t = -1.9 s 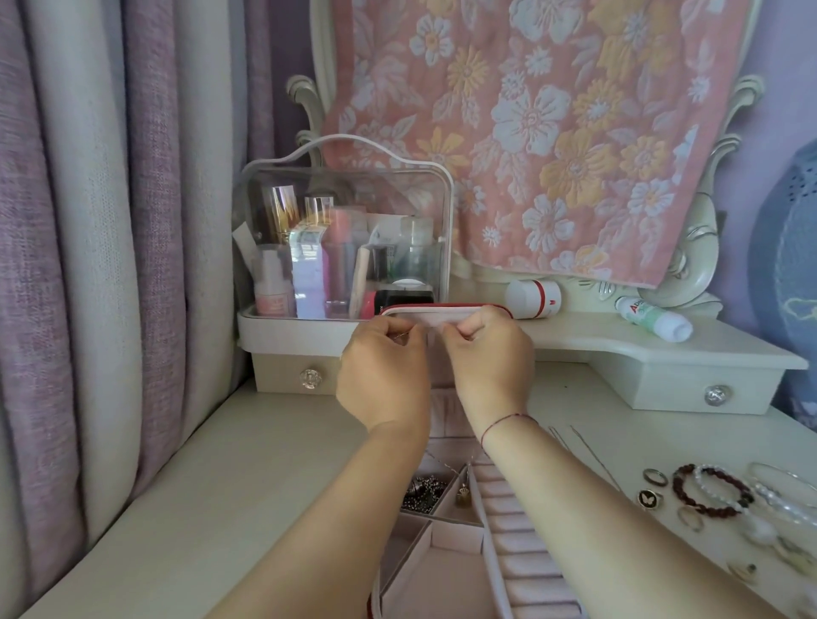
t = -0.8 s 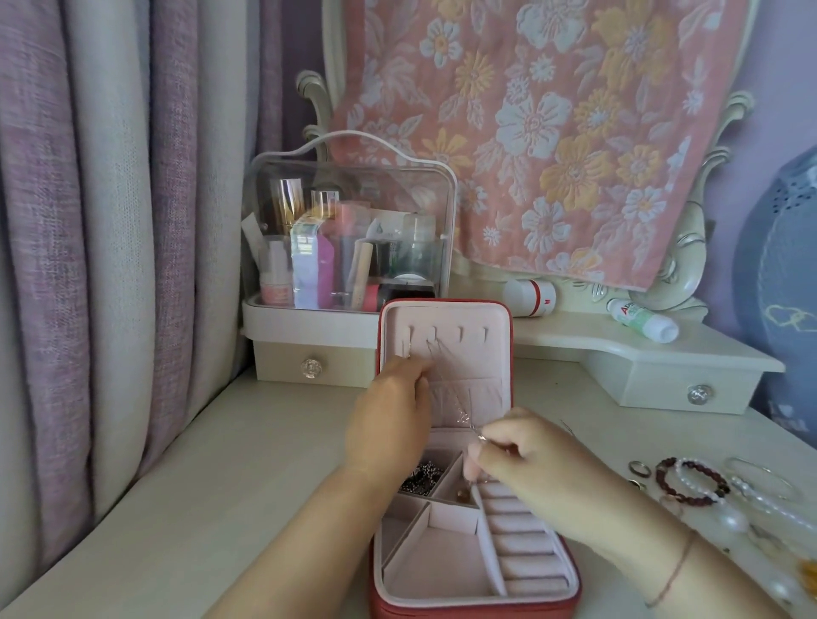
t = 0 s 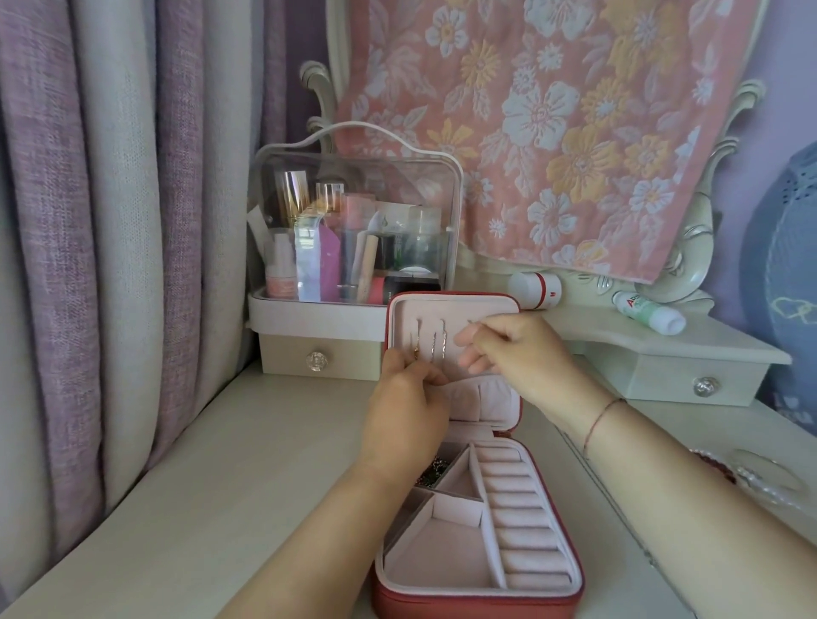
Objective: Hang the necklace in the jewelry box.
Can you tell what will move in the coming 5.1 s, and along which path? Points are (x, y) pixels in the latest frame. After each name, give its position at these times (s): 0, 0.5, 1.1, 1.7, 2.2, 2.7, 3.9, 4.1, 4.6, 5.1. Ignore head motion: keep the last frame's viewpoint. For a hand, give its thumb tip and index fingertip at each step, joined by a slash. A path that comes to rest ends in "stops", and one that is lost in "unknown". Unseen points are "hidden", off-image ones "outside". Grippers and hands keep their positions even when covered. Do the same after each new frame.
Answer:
thin silver necklace: (619, 517) (619, 517) (619, 517) (615, 481) (627, 490) (700, 580) (634, 559) (578, 513) (489, 364) (469, 368)
left hand: (424, 386)/(441, 380) (539, 432)/(557, 432) (657, 534)/(663, 539) (705, 600)/(719, 602) outside/(688, 611) (697, 572)/(705, 590) (576, 384)/(597, 398) (521, 331)/(543, 341) (499, 286)/(517, 286) (471, 329)/(486, 325)
right hand: (478, 332)/(456, 344) (654, 521)/(651, 536) (690, 576)/(695, 592) outside outside (689, 590)/(698, 583) outside (621, 593)/outside (501, 393)/(542, 431) (474, 337)/(474, 345)

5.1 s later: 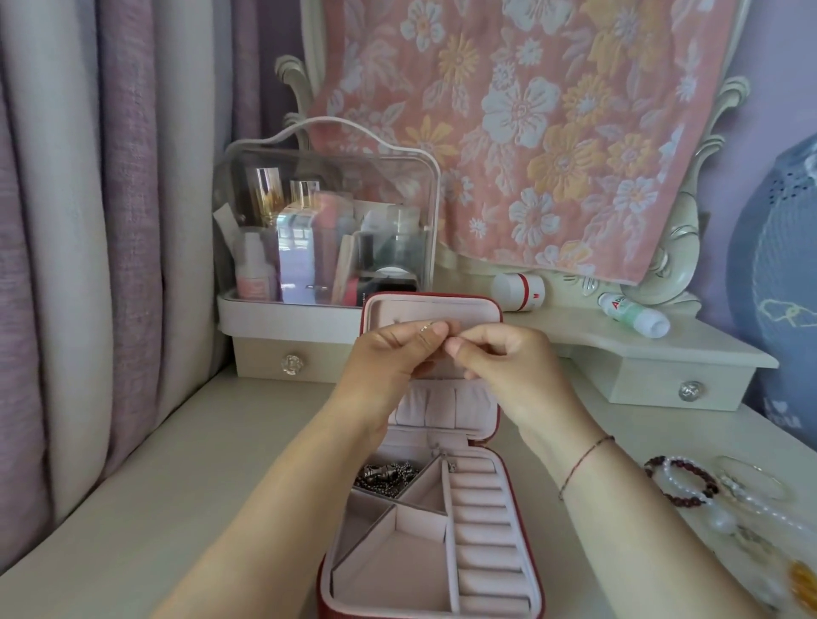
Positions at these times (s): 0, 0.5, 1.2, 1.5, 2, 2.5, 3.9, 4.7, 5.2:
thin silver necklace: (440, 373) (452, 370) (442, 322) (443, 325) (445, 359) (460, 382) (444, 347) stops
thin silver necklace: (603, 487) (603, 487) (603, 487) (603, 487) (603, 487) (603, 487) (603, 487) (632, 538) outside
left hand: (442, 332)/(458, 328) (401, 323)/(412, 334) (424, 310)/(424, 326) (422, 306)/(421, 323) (441, 362)/(454, 369) (420, 373)/(424, 399) (632, 531)/(638, 528) (710, 606)/outside (633, 522)/(669, 543)
right hand: (446, 340)/(444, 348) (481, 323)/(467, 327) (460, 312)/(466, 326) (466, 309)/(474, 330) (440, 396)/(436, 411) (481, 419)/(470, 448) (731, 589)/(720, 588) (691, 568)/(702, 592) outside

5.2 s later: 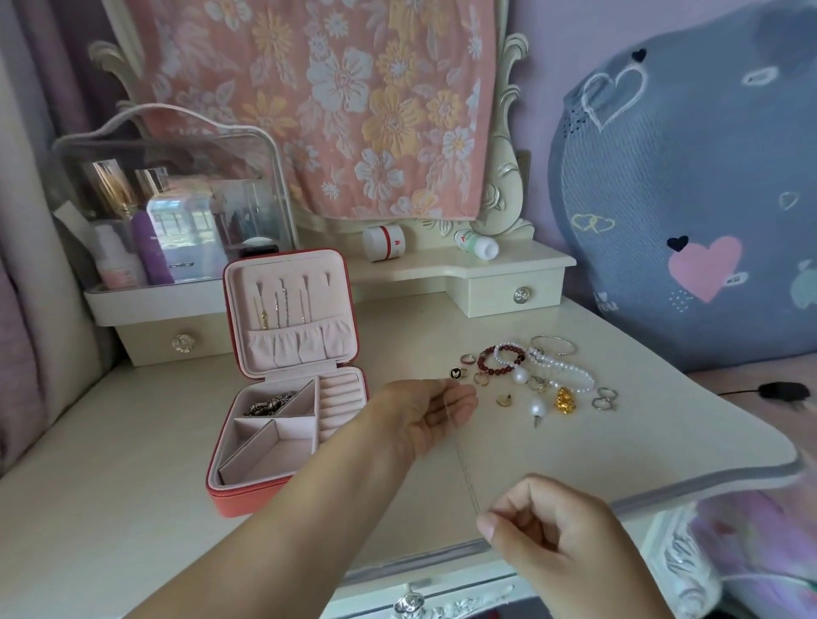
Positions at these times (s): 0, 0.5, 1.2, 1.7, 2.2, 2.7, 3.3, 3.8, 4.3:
thin silver necklace: (462, 462) (407, 437) (349, 318) (335, 313) (345, 314) (359, 302) (348, 285) (353, 306) (368, 351)
left hand: (448, 387)/(463, 391) (367, 280)/(380, 280) (315, 238)/(331, 231) (309, 273)/(328, 269) (314, 289)/(326, 296) (308, 281)/(311, 289) (306, 267)/(302, 277) (319, 304)/(322, 308) (300, 311)/(310, 317)
right hand: (473, 527)/(494, 549) (418, 519)/(435, 521) (314, 270)/(310, 276) (318, 285)/(311, 288) (329, 296)/(324, 302) (347, 288)/(346, 297) (336, 257)/(348, 271) (333, 321)/(328, 328) (333, 363)/(326, 388)

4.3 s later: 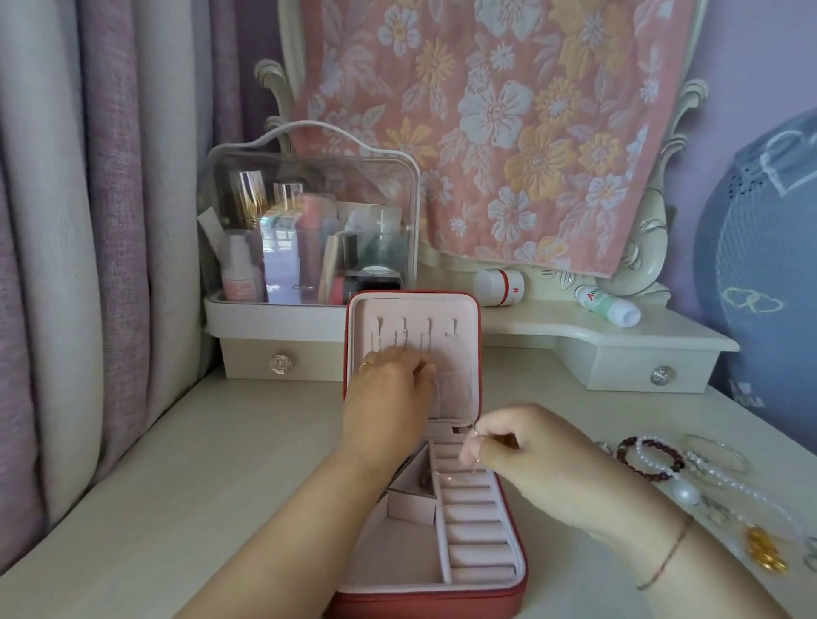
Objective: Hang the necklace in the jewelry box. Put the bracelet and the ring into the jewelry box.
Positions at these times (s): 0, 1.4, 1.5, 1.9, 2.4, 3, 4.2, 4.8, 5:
thin silver necklace: (465, 406) (482, 356) stops
red jewelry box: (428, 449) (428, 449) (418, 444) (439, 452) (473, 478) (481, 492) (499, 517) stops
white pearl strand: (720, 477) (720, 477) (720, 477) (720, 477) (720, 477) (720, 477) (713, 411) (694, 341) (593, 370)
left hand: (421, 359)/(428, 366) (319, 351)/(333, 338) (341, 387)/(367, 387) (371, 419)/(393, 396) (444, 463)/(421, 400) (454, 470)/(429, 393) (435, 460)/(422, 387) (441, 410)/(428, 368) (599, 438)/(552, 375)
right hand: (468, 438)/(459, 469) (485, 397)/(474, 391) (484, 415)/(467, 419) (485, 435)/(471, 418) (548, 488)/(524, 455) (556, 513)/(534, 473) (752, 357)/(748, 361) (723, 263)/(720, 269) (639, 279)/(632, 284)

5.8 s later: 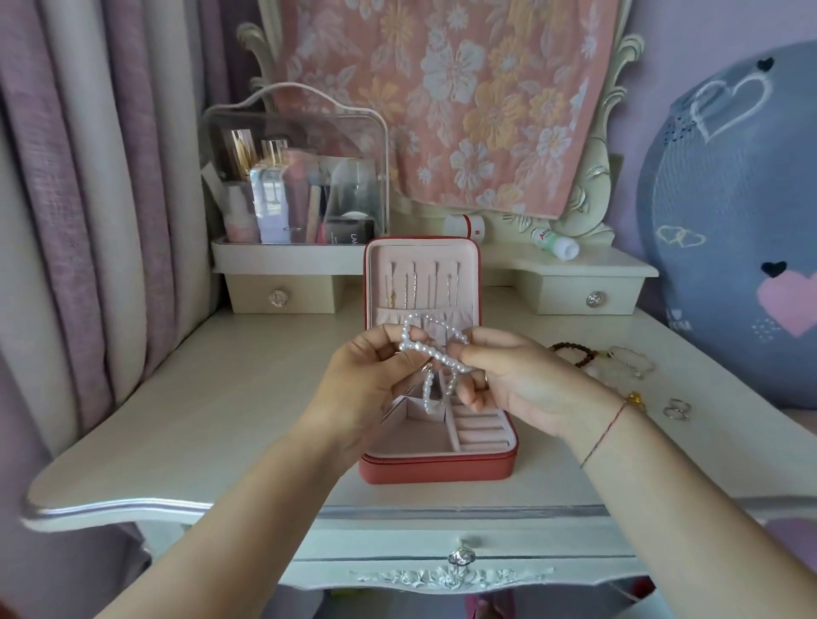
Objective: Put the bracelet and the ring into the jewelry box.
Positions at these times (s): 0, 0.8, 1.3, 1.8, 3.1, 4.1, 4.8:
white pearl strand: (431, 355) (422, 419) (408, 434) (411, 437) stops
dark red bead bracelet: (572, 354) (572, 354) (572, 354) (572, 354) (568, 356) (440, 400) (415, 431)
left hand: (425, 351)/(427, 338) (426, 433)/(409, 402) (401, 419)/(414, 410) (384, 408)/(430, 393) (400, 348)/(380, 308) (395, 338)/(374, 305) (390, 339)/(372, 305)
right hand: (444, 352)/(439, 353) (432, 400)/(425, 386) (422, 436)/(418, 435) (431, 430)/(431, 441) (573, 345)/(589, 346) (442, 363)/(430, 357) (442, 402)/(430, 405)

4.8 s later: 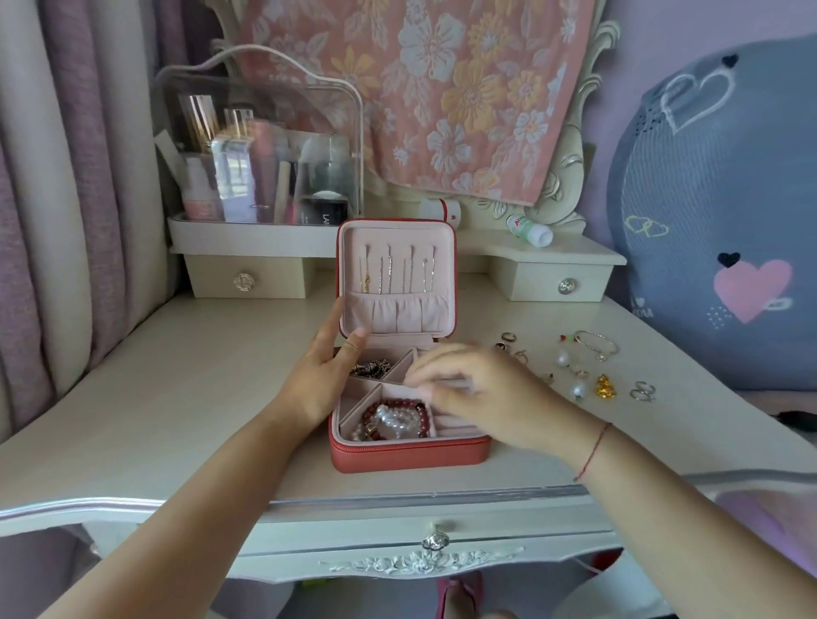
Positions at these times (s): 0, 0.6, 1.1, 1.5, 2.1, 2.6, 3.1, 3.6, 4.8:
thin silver bangle: (595, 342) (604, 339) (594, 337) (617, 325) (430, 374) (395, 408) (392, 410) (393, 408) (375, 427)
right hand: (418, 387)/(407, 390) (588, 354)/(594, 349) (585, 353)/(588, 352) (628, 311)/(627, 306) (441, 350)/(440, 350) (398, 385)/(408, 398) (393, 393)/(403, 402) (406, 428)/(396, 424) (391, 416)/(397, 439)

